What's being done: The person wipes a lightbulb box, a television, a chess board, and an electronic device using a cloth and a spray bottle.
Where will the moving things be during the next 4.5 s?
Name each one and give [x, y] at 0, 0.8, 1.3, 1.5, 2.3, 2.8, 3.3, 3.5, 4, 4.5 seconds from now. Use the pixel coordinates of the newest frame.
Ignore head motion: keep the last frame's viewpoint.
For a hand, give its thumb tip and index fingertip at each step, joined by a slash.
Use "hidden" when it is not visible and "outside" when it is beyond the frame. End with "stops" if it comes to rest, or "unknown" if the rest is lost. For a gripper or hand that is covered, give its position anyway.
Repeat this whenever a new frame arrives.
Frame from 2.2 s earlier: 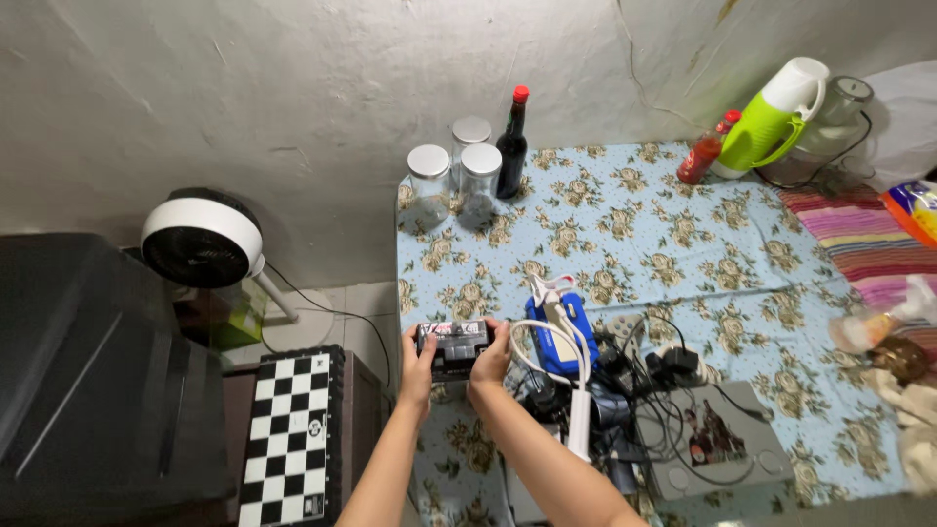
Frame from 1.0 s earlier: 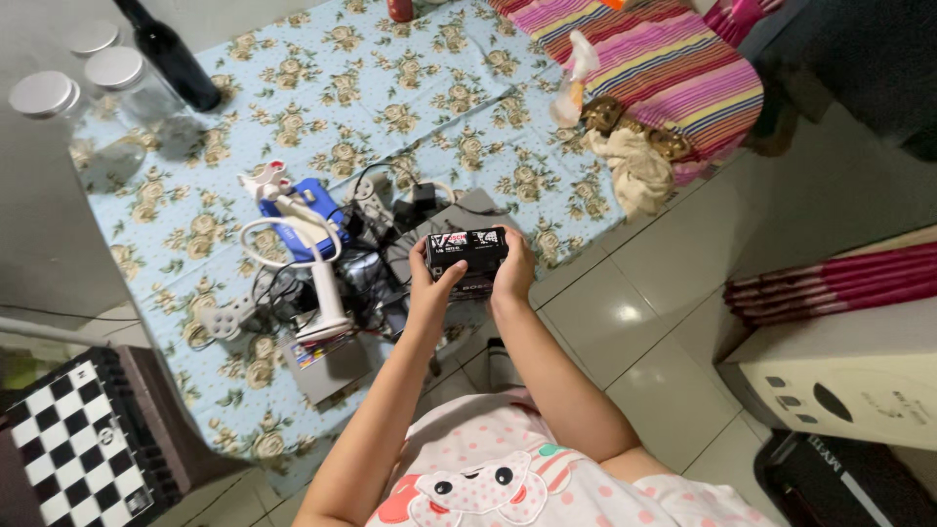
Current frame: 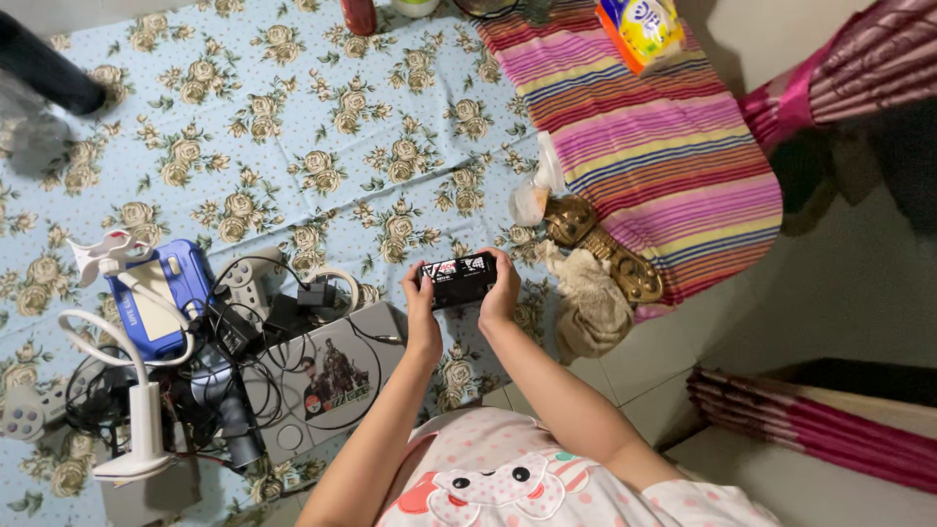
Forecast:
clear spray bottle: [536, 187] [536, 187] [535, 223] [527, 297] [526, 357] [547, 372] [568, 361] [562, 347] [560, 341] [558, 328]
left hand: [425, 278]/[422, 262] [443, 270]/[430, 255] [412, 275]/[408, 264] [394, 279]/[393, 268] [396, 320]/[396, 309] [391, 369]/[391, 356] [464, 355]/[450, 333] [470, 322]/[456, 284] [449, 284]/[459, 266] [415, 299]/[412, 244]
right hand: [505, 256]/[484, 253] [526, 235]/[531, 236] [525, 196]/[520, 197] [497, 289]/[505, 289] [494, 338]/[498, 331] [510, 342]/[518, 342] [540, 320]/[534, 305] [535, 311]/[530, 295] [537, 305]/[528, 294] [522, 297]/[518, 305]

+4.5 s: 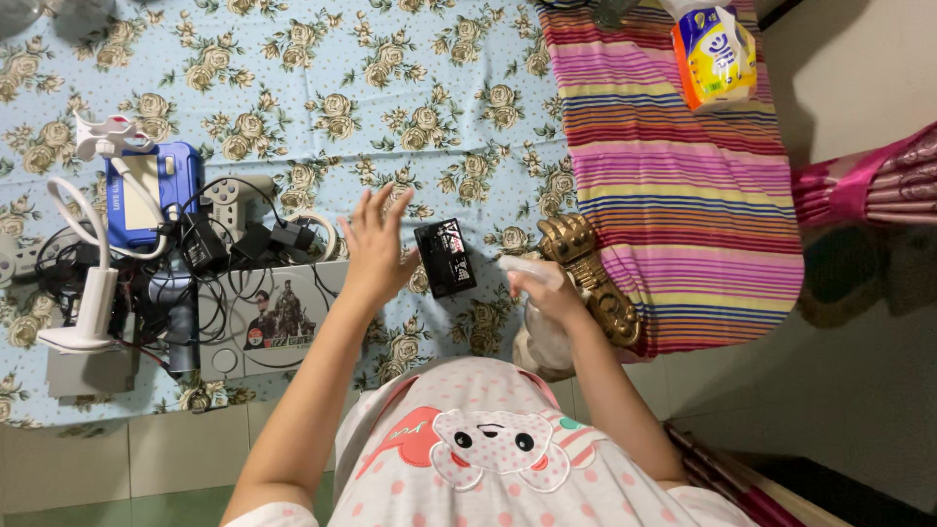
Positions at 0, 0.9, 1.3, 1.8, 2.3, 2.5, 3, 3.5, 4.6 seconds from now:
clear spray bottle: [542, 315] [546, 292] [533, 209] [545, 195] stops
beige cloth: [533, 351] [533, 351] [533, 351] [567, 307] [545, 290] [544, 297] [567, 325] [518, 344] [533, 323]
left hand: [407, 256]/[416, 199] [449, 294]/[459, 224] [496, 279]/[490, 228] [536, 326]/[556, 323] [487, 273]/[511, 265] [483, 301]/[485, 262] [526, 305]/[520, 258] [401, 239]/[464, 247] [415, 194]/[417, 213]
right hand: [513, 277]/[508, 285] [521, 256]/[515, 247] [516, 203]/[530, 184] [575, 286]/[588, 267] [577, 260]/[574, 263] [607, 248]/[602, 239] [622, 241]/[612, 231] [594, 318]/[593, 243] [642, 208]/[635, 204]

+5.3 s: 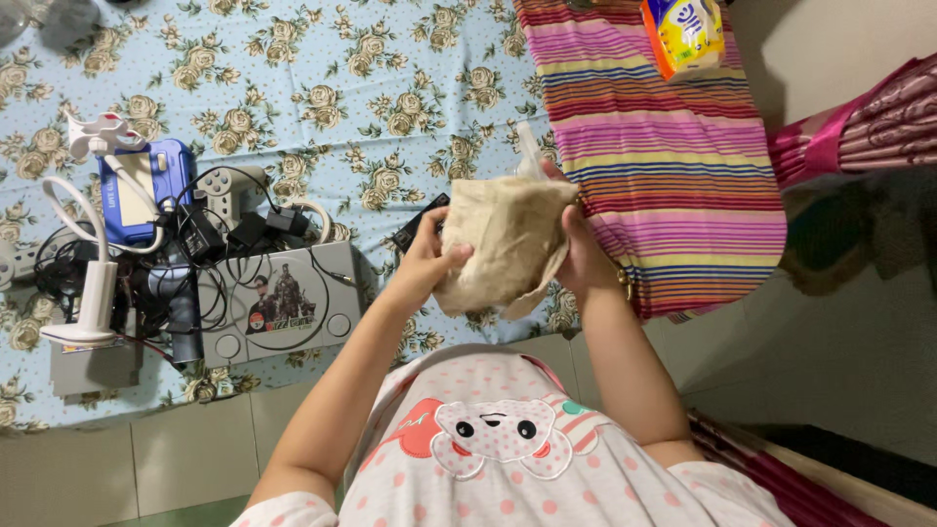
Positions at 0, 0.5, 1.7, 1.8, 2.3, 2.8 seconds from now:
small black battery-like device: [417, 222] [417, 222] [437, 220] [430, 229] [433, 210] [426, 227]
beige cloth: [502, 242] [494, 277] [427, 222] [456, 206] [441, 238] [452, 198]
left hand: [468, 246]/[455, 209] [459, 298]/[455, 269] [440, 270]/[410, 232] stops
right hand: [572, 216]/[546, 173] [532, 280]/[522, 256] [429, 244]/[420, 225] [454, 215]/[451, 195] [454, 266]/[441, 246] [452, 212]/[455, 195]

